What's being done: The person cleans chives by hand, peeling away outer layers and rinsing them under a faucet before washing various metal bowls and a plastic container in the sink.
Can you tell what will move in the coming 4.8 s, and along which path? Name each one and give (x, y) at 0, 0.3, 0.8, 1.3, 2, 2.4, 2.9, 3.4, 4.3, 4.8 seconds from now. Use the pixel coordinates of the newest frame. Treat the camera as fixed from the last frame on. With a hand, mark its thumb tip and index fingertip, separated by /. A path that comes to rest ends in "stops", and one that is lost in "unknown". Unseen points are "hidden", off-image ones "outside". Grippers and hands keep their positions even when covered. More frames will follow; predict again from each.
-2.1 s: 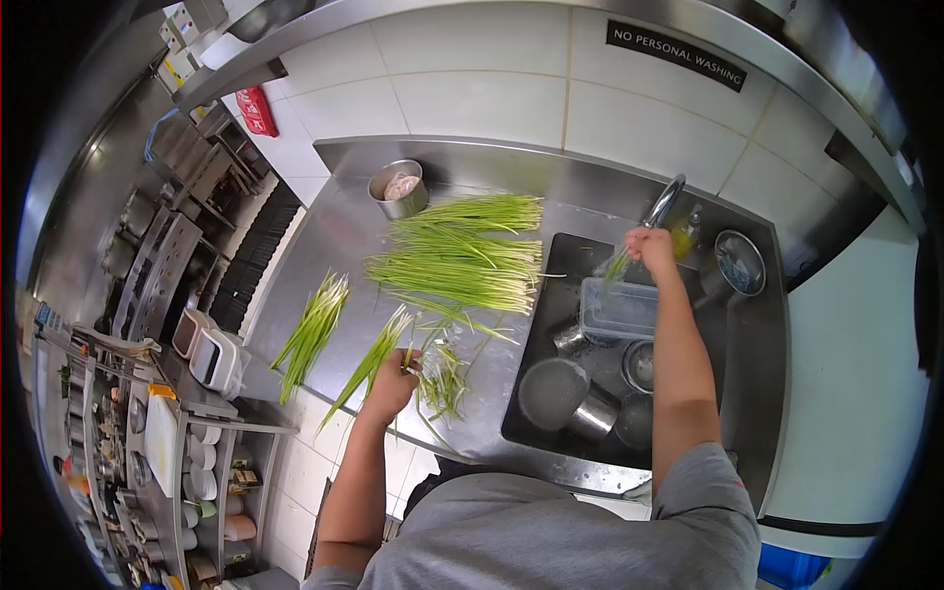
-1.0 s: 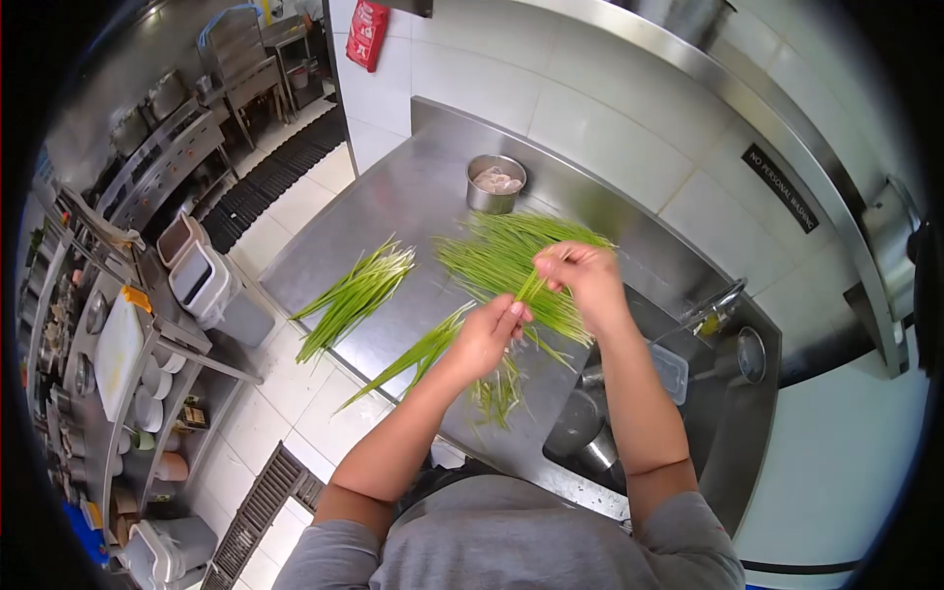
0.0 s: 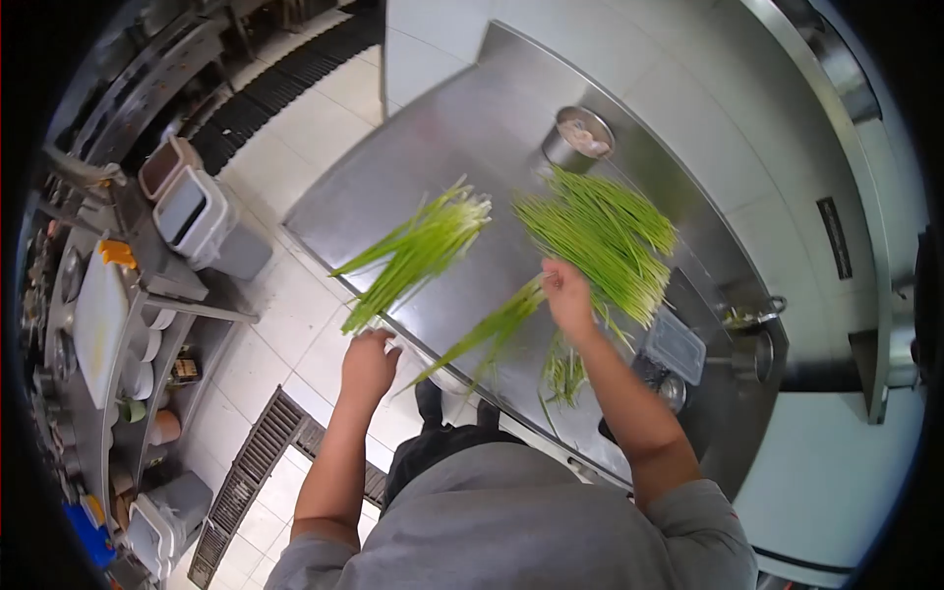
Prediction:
small bunch of chives: (499, 323) (518, 305) (503, 320) (680, 267) (703, 341) (697, 347) (681, 332) (640, 335) (604, 305) (644, 319)
left hand: (398, 350)/(391, 339) (516, 312)/(507, 300) (517, 321)/(512, 309) (688, 293)/(680, 290) (721, 342)/(718, 342) (718, 345)/(713, 347) (709, 331)/(700, 324) (663, 330)/(658, 328) (617, 327)/(608, 324) (665, 330)/(653, 320)
right hand: (543, 278)/(547, 264) (584, 382)/(584, 376) (620, 368)/(621, 359) (699, 352)/(693, 346) (738, 319)/(736, 320) (735, 321)/(734, 318) (690, 335)/(679, 327) (674, 318)/(663, 315) (631, 340)/(621, 319) (665, 316)/(659, 312)

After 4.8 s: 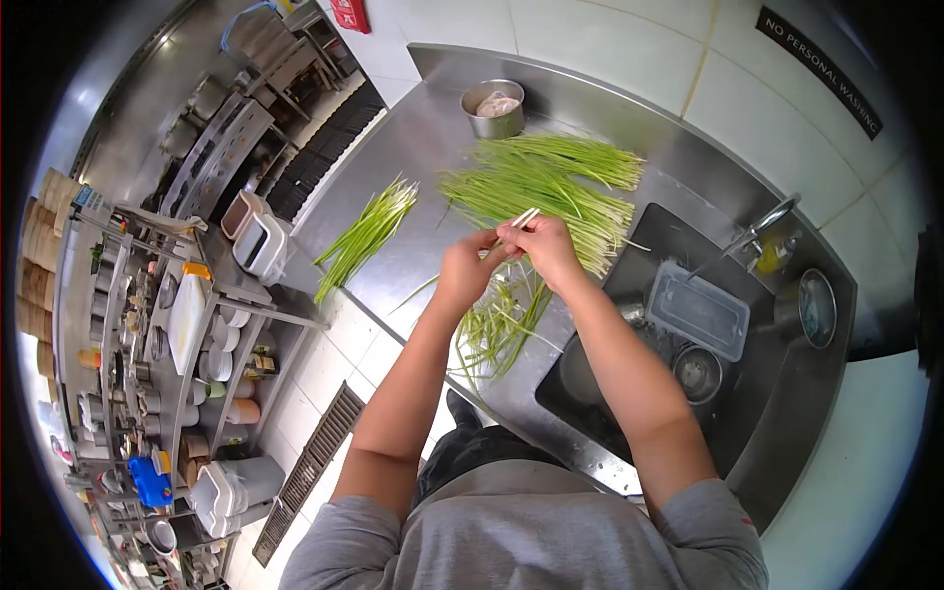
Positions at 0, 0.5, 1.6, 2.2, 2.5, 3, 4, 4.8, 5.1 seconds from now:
small bunch of chives: (499, 243) (466, 260) (444, 251) (548, 157) (467, 214) (480, 199) (508, 215) (713, 238) (717, 283)
left hand: (511, 248)/(503, 241) (457, 269)/(456, 268) (466, 249)/(464, 252) (416, 242)/(425, 246) (462, 214)/(459, 220) (478, 210)/(484, 216) (461, 215)/(459, 197) (476, 201)/(482, 182) (524, 243)/(527, 231)
right hand: (502, 230)/(500, 229) (595, 126)/(582, 128) (498, 238)/(492, 226) (599, 107)/(588, 110) (469, 203)/(468, 199) (484, 178)/(487, 176) (475, 205)/(479, 197) (744, 176)/(737, 177) (728, 231)/(724, 238)

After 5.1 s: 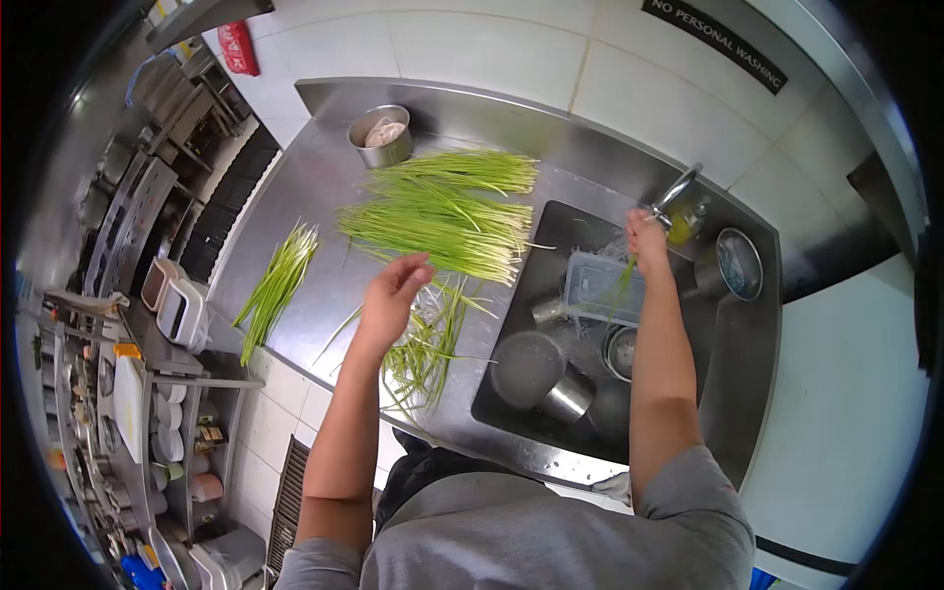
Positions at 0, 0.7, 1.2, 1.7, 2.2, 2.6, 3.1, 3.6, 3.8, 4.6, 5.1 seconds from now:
small bunch of chives: (628, 265) (611, 268) (596, 247) (337, 218) hidden hidden hidden hidden hidden hidden hidden
stainless steel pot: (568, 394) (568, 394) (568, 394) (568, 394) (568, 394) (566, 396) (568, 407) (605, 417) (591, 351) (575, 184) (575, 184)
left hand: (422, 273)/(424, 260) (631, 244)/(628, 247) (591, 219)/(599, 223) (345, 202)/(355, 203) (301, 293)/(296, 274) (465, 349)/(465, 318) unknown
right hand: (631, 213)/(628, 220) (642, 220)/(642, 220) (624, 317)/(624, 312) (597, 304)/(589, 300) (471, 341)/(481, 330) (551, 388)/(562, 381) (549, 409)/(558, 401) (595, 361)/(601, 373) (594, 305)/(610, 314) (646, 248)/(652, 240) (584, 330)/(580, 324)

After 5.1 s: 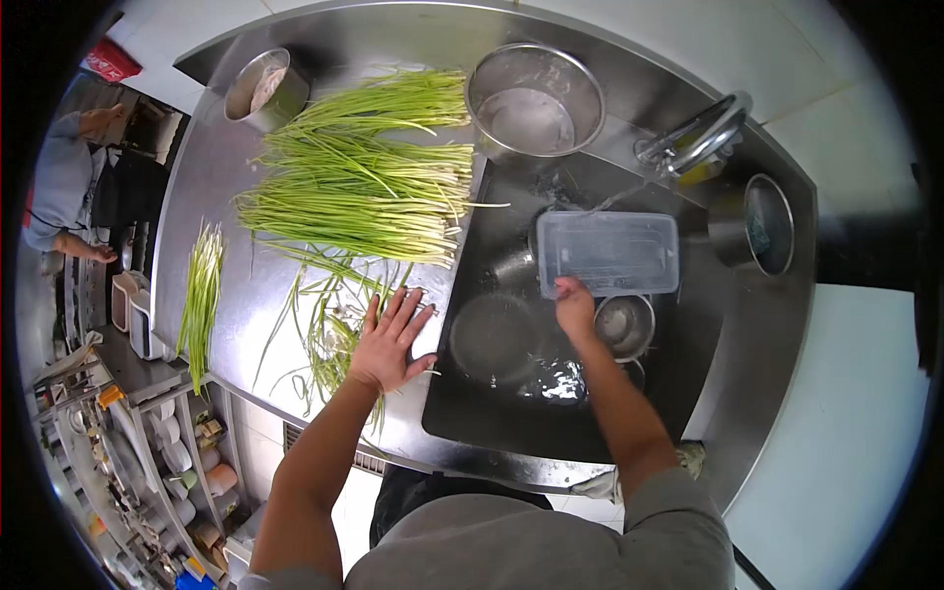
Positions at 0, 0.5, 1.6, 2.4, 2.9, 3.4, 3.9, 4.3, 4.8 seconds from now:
right hand: (562, 295)/(557, 287) (557, 319)/(554, 313) (579, 260)/(578, 255) (564, 166)/(564, 165) (562, 205)/(562, 204) (562, 187)/(567, 167) (550, 310)/(552, 304) (553, 316)/(555, 313) (610, 361)/(614, 360)

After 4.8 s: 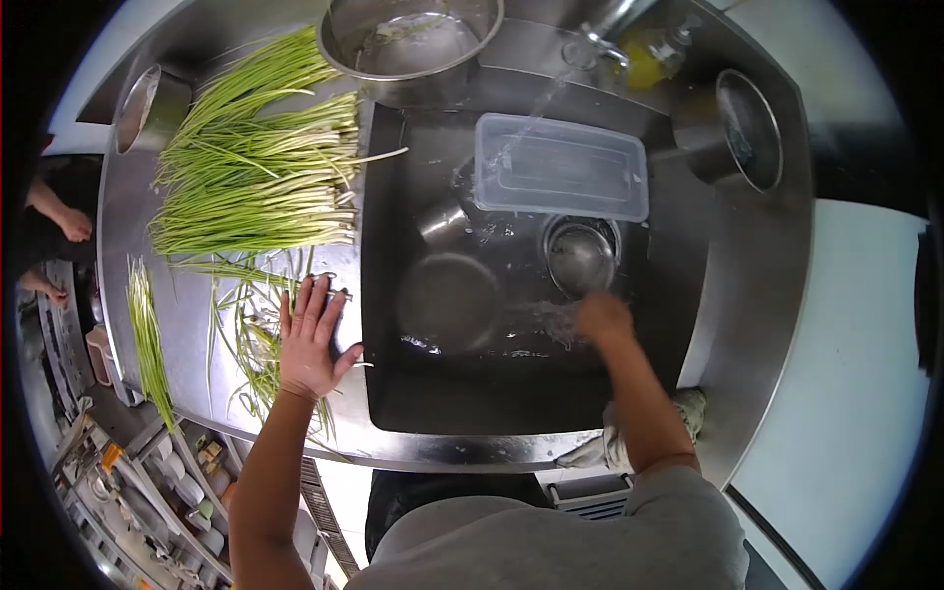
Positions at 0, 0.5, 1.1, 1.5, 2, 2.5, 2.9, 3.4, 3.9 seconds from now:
single chive stalk: hidden hidden hidden hidden hidden hidden (185, 346) (117, 391) (126, 458)
right hand: (578, 310)/(584, 307) (623, 302)/(623, 299) (455, 374)/(456, 371) (366, 157)/(362, 122) (472, 77)/(474, 68) (494, 189)/(486, 163) (315, 305)/(313, 300) (118, 408)/(102, 386) (152, 479)/(156, 471)

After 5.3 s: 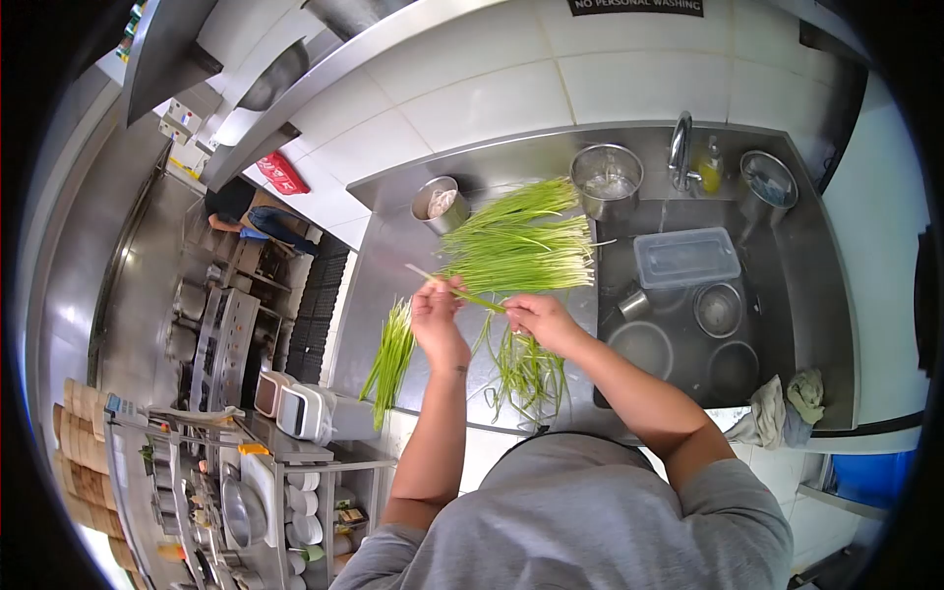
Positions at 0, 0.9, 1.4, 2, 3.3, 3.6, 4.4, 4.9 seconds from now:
single chive stalk: hidden hidden (523, 314) (492, 323) (367, 283) (363, 293) hidden hidden
left hand: (442, 283)/(444, 281) (371, 331)/(359, 327) (466, 341)/(463, 326) (484, 331)/(491, 339) (334, 279)/(342, 274) (328, 287)/(334, 283) (459, 350)/(453, 341) (472, 355)/(469, 352)
right hand: (506, 316)/(501, 311) (548, 327)/(552, 324) (522, 310)/(525, 310) (513, 255)/(512, 257) (465, 346)/(468, 337) (458, 347)/(460, 344) (532, 344)/(539, 340) (479, 328)/(481, 334)

